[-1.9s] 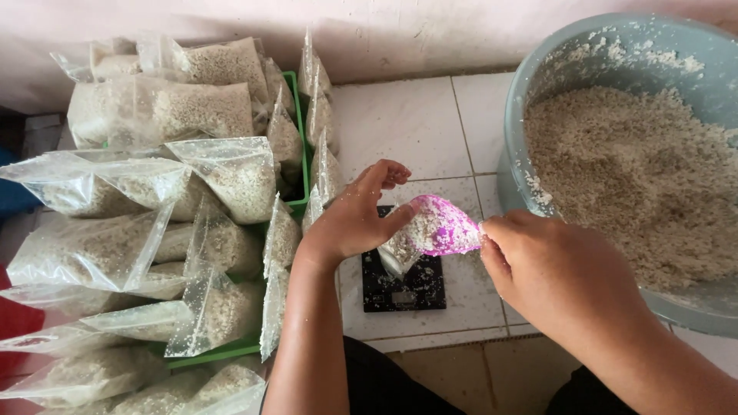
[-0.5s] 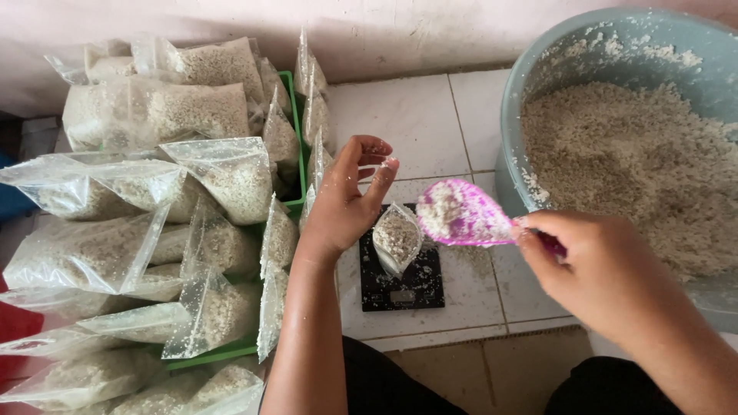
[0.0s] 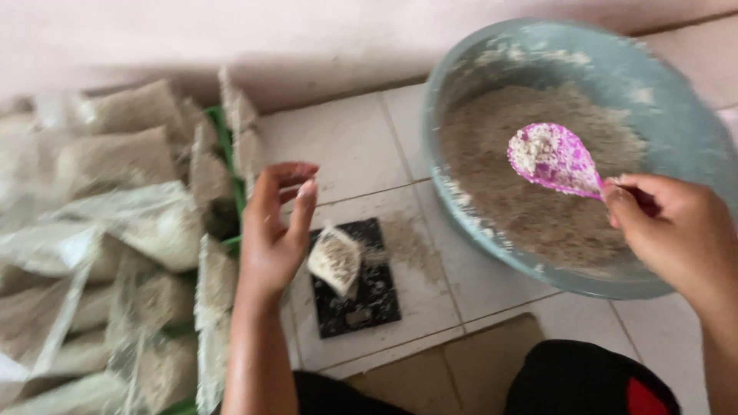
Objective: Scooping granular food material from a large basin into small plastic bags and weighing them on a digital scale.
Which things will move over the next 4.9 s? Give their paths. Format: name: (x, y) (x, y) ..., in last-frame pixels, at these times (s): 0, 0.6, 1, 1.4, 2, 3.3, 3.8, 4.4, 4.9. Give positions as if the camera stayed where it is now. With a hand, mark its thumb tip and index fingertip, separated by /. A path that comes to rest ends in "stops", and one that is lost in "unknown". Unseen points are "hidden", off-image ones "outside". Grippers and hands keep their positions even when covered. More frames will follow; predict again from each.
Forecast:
pink plastic scoop: (560, 163) (565, 165) (480, 186) (351, 262) (349, 261) (370, 256) (451, 189) (505, 186) (509, 202)
clear plastic bag of grains: (336, 261) (336, 261) (336, 261) (342, 282) (342, 281) (341, 273) (344, 262) stops
left hand: (314, 187)/(310, 172) (281, 202)/(283, 179) (304, 226)/(303, 223) (324, 265)/(314, 291) (322, 264)/(310, 292) (337, 238)/(333, 195) (297, 201)/(301, 173) (338, 217)/(339, 197) (344, 244)/(319, 226)
right hand: (615, 198)/(613, 189) (600, 201)/(592, 193) (534, 223)/(525, 204) (396, 280)/(386, 285) (383, 271)/(390, 283) (420, 284)/(418, 275) (505, 229)/(505, 215) (535, 191)/(533, 195) (406, 263)/(413, 242)

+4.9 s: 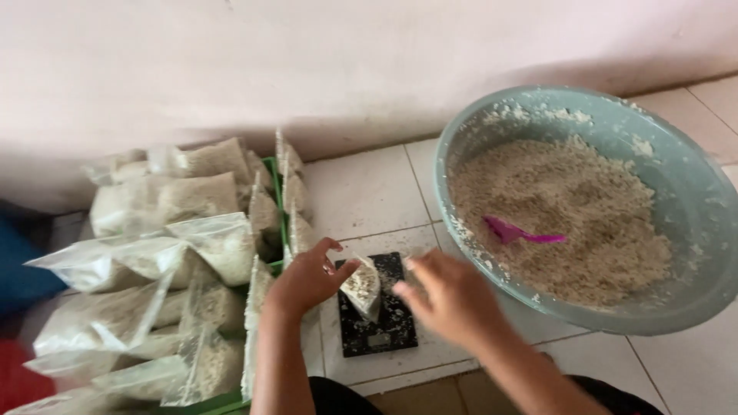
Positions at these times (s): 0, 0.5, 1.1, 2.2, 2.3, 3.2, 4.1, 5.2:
clear plastic bag of grains: (361, 285) (371, 285) (420, 336) (419, 320) (422, 322) (438, 331) (443, 329) (449, 331)
left hand: (355, 262)/(338, 249) outside outside outside outside/(332, 349) (416, 334)/(420, 318) (418, 325)/(419, 320) (432, 323)/(437, 323)
right hand: (403, 278)/(409, 260) (385, 288)/(386, 304) (483, 351)/(463, 349) (462, 334)/(445, 327) (467, 335)/(449, 324) (451, 328)/(452, 318) (462, 318)/(470, 324) (467, 316)/(454, 318)

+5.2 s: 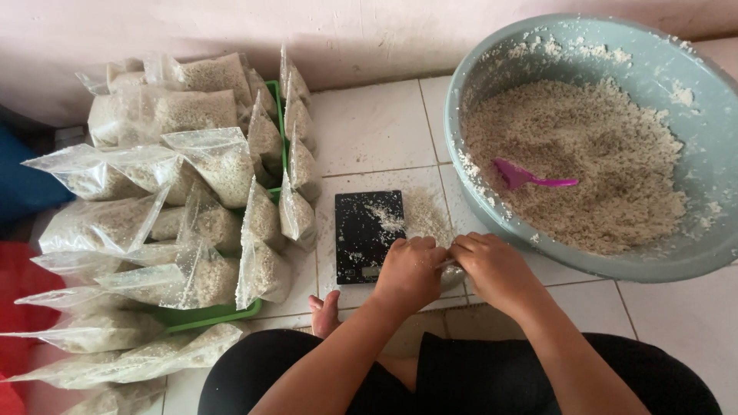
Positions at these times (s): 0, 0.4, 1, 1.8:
clear plastic bag of grains: (451, 274) (448, 267) (389, 219) (386, 224)
left hand: (436, 263)/(441, 264) (436, 260)/(434, 258) (372, 217)/(369, 212) (374, 228)/(368, 212)
right hand: (471, 259)/(458, 260) (462, 263)/(466, 243) (479, 246)/(480, 216) (474, 246)/(476, 220)

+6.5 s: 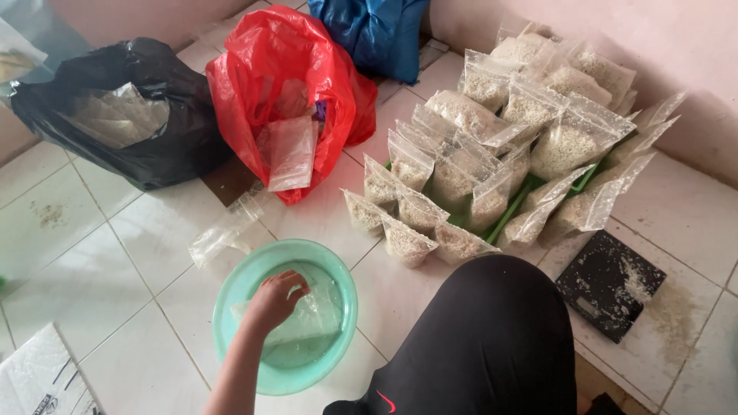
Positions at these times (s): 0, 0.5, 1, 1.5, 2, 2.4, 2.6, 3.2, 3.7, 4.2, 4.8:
clear plastic zip bag: (302, 314) (299, 303) (325, 237) outside outside outside outside outside outside outside outside
left hand: (305, 294)/(304, 293) (289, 283)/(290, 280) (301, 233)/(303, 227) outside outside outside outside outside outside outside (721, 410)/outside

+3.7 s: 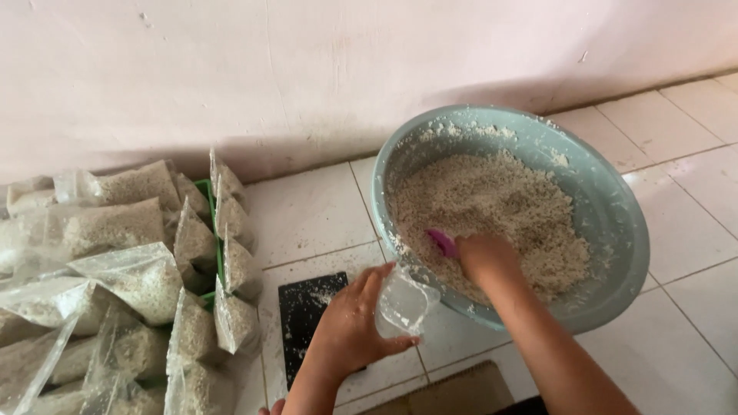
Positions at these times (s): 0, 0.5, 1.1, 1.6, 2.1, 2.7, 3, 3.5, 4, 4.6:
pink plastic scoop: (443, 243) (501, 227) (493, 256) (476, 262) (467, 241) (449, 271) (433, 286) (420, 276) (505, 191) (473, 244)
clear plastic zip bag: (405, 304) (397, 306) (393, 310) (401, 299) (407, 303) (408, 307) (413, 311) (412, 295) (411, 284) (408, 287)
left hand: (413, 345)/(392, 267) (404, 351)/(395, 272) (400, 361)/(392, 272) (411, 339)/(391, 264) (418, 334)/(387, 270) (417, 333)/(388, 273) (424, 335)/(391, 273) (425, 313)/(387, 259) (425, 304)/(391, 253) (418, 309)/(391, 256)
right hand: (476, 260)/(467, 256) (542, 256)/(526, 242) (517, 266)/(504, 269) (493, 260)/(495, 278) (505, 243)/(500, 248) (494, 264)/(487, 266) (476, 270)/(491, 284) (465, 278)/(458, 273) (540, 202)/(547, 209) (479, 245)/(484, 255)

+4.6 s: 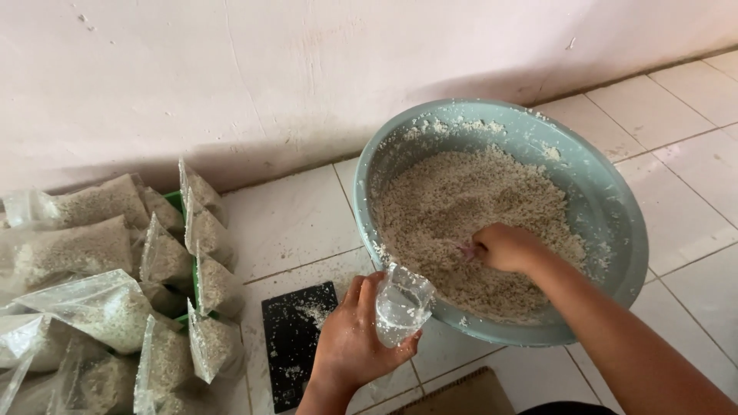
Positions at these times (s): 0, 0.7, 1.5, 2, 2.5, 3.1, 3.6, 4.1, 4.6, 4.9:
pink plastic scoop: (470, 249) (472, 239) (395, 279) (523, 214) (535, 248) (493, 271) (475, 248) (423, 282) (393, 278) (471, 218)
clear plastic zip bag: (401, 307) (408, 311) (396, 306) (398, 302) (396, 305) (402, 312) (409, 313) (406, 319) (388, 304) (389, 296)
left hand: (414, 331)/(382, 273) (421, 338)/(386, 278) (422, 324)/(373, 270) (418, 324)/(372, 271) (417, 325)/(376, 271) (419, 335)/(381, 281) (423, 338)/(385, 281) (422, 332)/(381, 278) (411, 318)/(362, 269) (409, 318)/(363, 269)
right hand: (476, 250)/(482, 260) (523, 232)/(518, 239) (454, 294)/(449, 282) (575, 225)/(579, 231) (563, 259)/(561, 260) (519, 266)/(514, 272) (526, 242)/(524, 250) (463, 254)/(486, 266) (450, 287)/(449, 280) (517, 211)/(525, 229)

